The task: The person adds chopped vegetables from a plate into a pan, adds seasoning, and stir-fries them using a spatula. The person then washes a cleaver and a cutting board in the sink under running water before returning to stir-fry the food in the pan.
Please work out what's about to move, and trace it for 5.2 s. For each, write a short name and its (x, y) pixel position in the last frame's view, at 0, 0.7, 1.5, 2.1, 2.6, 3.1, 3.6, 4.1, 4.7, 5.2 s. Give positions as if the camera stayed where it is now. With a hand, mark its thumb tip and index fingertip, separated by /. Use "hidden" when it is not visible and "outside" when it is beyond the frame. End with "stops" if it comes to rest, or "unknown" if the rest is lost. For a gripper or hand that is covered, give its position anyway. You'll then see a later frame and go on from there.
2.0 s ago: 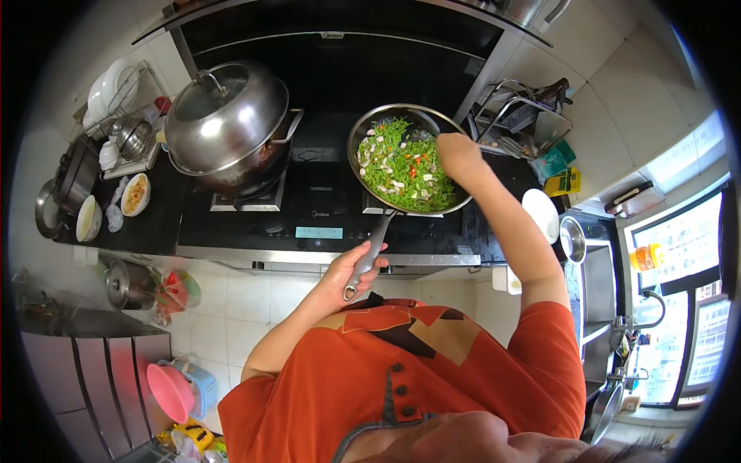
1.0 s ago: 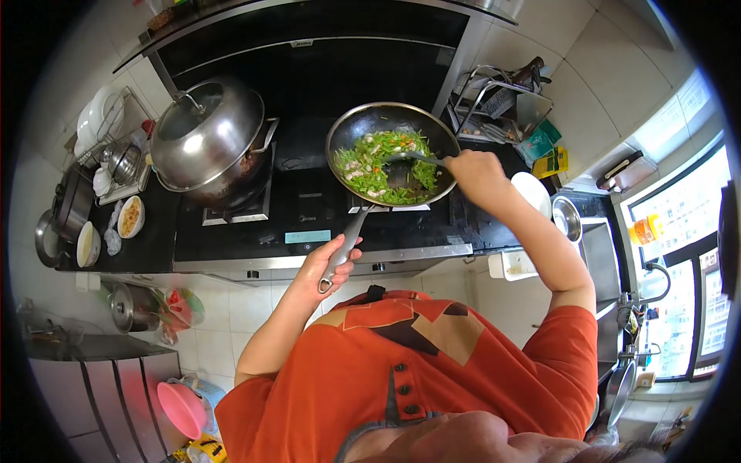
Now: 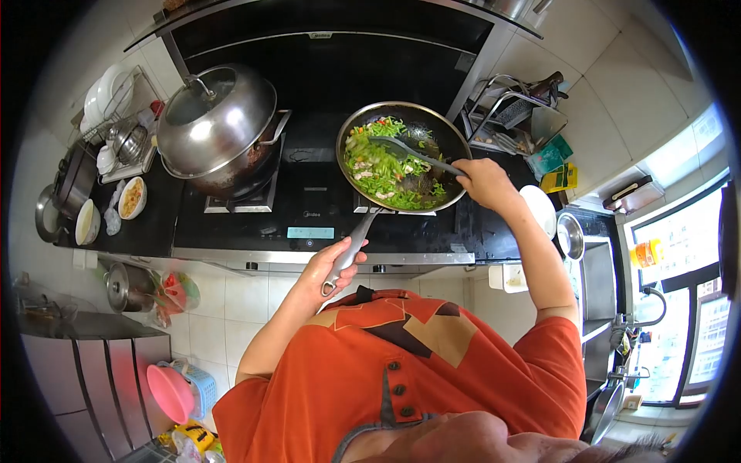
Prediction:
grey spatula: (421, 156) (416, 173) (404, 146) (449, 155) (434, 162) (404, 144) (421, 182) (423, 161) (427, 144) (437, 160)
right hand: (460, 179)/(457, 166) (478, 183)/(476, 180) (434, 150)/(434, 148) (496, 156)/(496, 158) (454, 179)/(455, 174) (429, 151)/(430, 151) (465, 197)/(462, 195) (457, 181)/(457, 178) (464, 157)/(460, 147) (474, 164)/(468, 155)

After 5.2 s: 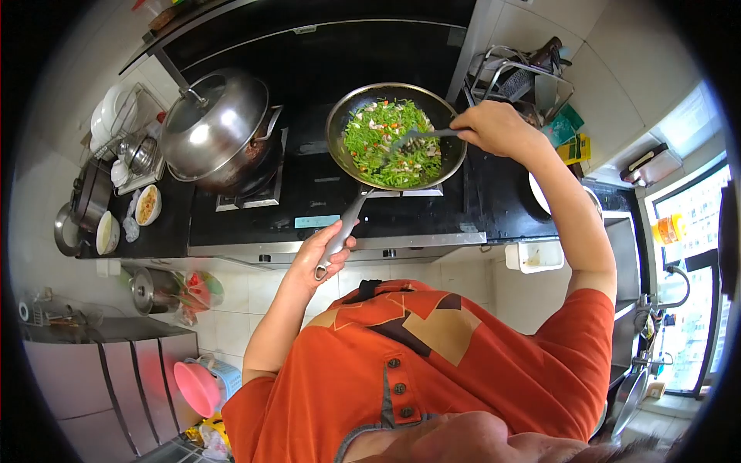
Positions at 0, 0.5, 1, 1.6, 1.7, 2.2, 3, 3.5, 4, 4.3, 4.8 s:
grey spatula: (425, 135) (406, 133) (409, 131) (452, 124) (469, 122) (434, 104) (405, 160) (429, 123) (429, 120) (420, 117) (390, 141)
right hand: (464, 136)/(458, 128) (445, 141)/(445, 140) (447, 146)/(445, 145) (496, 129)/(499, 131) (501, 117)/(504, 122) (463, 121)/(461, 114) (453, 168)/(452, 168) (477, 123)/(476, 123) (457, 129)/(464, 135) (461, 127)/(464, 124) (441, 140)/(441, 138)

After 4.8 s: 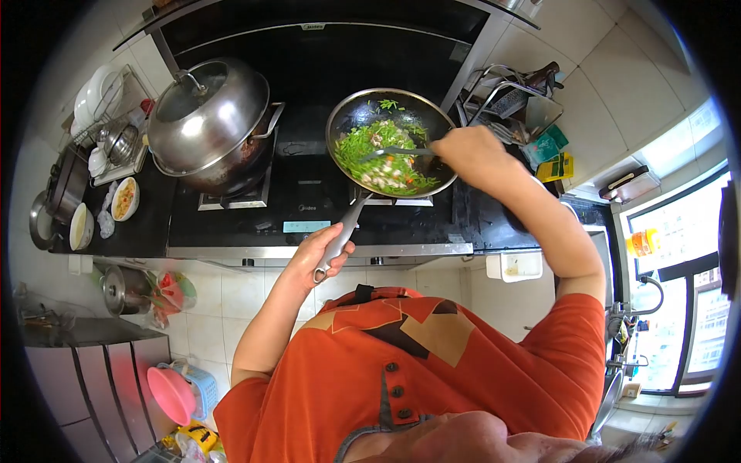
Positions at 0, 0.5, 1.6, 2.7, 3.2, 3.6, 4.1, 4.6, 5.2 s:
grey spatula: (399, 152) (444, 150) (434, 118) (431, 124) (437, 182) (434, 194) stops
left hand: (338, 224)/(350, 232) (350, 228)/(355, 238) (345, 226)/(358, 231) (349, 228)/(362, 231) (343, 233)/(346, 221) (324, 245)/(333, 238) (352, 268)/(359, 270) (461, 309)/(457, 319) (531, 333)/(519, 342)
right hand: (451, 156)/(450, 153) (496, 154)/(492, 155) (471, 131)/(468, 124) (467, 150)/(464, 149) (470, 215)/(463, 201) (470, 232)/(476, 220) (465, 291)/(465, 285) (506, 348)/(504, 346) (531, 365)/(529, 367)

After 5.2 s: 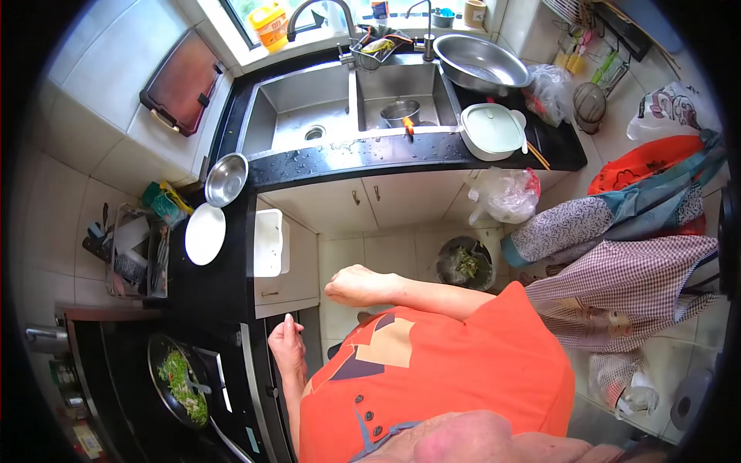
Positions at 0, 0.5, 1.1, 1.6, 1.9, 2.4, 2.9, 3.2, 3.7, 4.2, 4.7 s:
grey spatula: (197, 385) (197, 385) (197, 385) (197, 385) (189, 389) (162, 387) (157, 399) (179, 408) (176, 390) (176, 406) (170, 403)
left hand: (286, 316)/(298, 331) (254, 321)/(252, 311) (241, 395)/(238, 391) outside outside (223, 450)/(225, 437) stops
right hand: (338, 296)/(343, 295) (296, 311)/(298, 309) (232, 338)/(231, 340) (208, 395)/(193, 402) (202, 388)/(200, 392) (156, 387)/(157, 385) (159, 409)/(160, 404) (175, 406)/(173, 405) (165, 384)/(166, 386) (158, 404)/(158, 400) (149, 405)/(149, 399)

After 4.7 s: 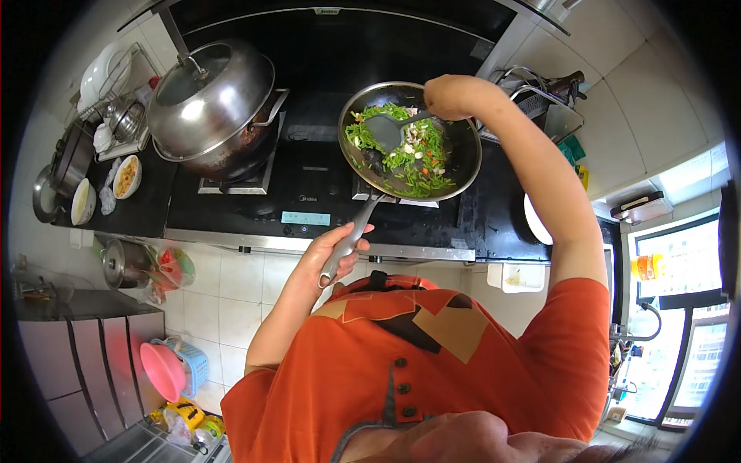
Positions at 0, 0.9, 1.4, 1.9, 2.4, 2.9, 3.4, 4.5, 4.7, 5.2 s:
grey spatula: (399, 124) (476, 164) (458, 134) (447, 111) (441, 154) (471, 140) (474, 132) (411, 141) (394, 162) (412, 124)
right hand: (440, 110)/(441, 111) (520, 162)/(510, 157) (497, 143)/(490, 150) (481, 131)/(476, 125) (504, 161)/(492, 156) (525, 152)/(522, 151) (516, 145)/(515, 145) (475, 148)/(472, 144) (455, 170)/(452, 173) (448, 137)/(444, 134)

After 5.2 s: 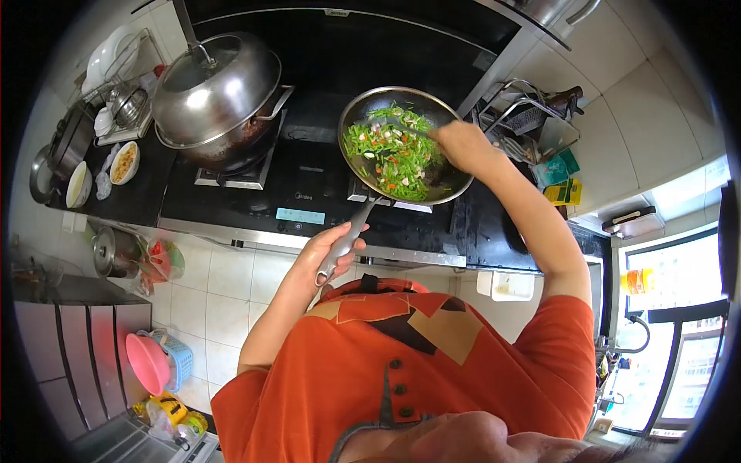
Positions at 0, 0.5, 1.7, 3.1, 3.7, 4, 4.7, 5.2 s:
grey spatula: (412, 128) (433, 165) (449, 167) (452, 141) (404, 142) (455, 181) (443, 160) (479, 189)
right hand: (446, 143)/(443, 140) (481, 187)/(478, 186) (491, 175)/(482, 167) (483, 157)/(480, 160) (453, 170)/(447, 161) (504, 208)/(498, 202) (474, 209)/(471, 190) (550, 204)/(547, 207)

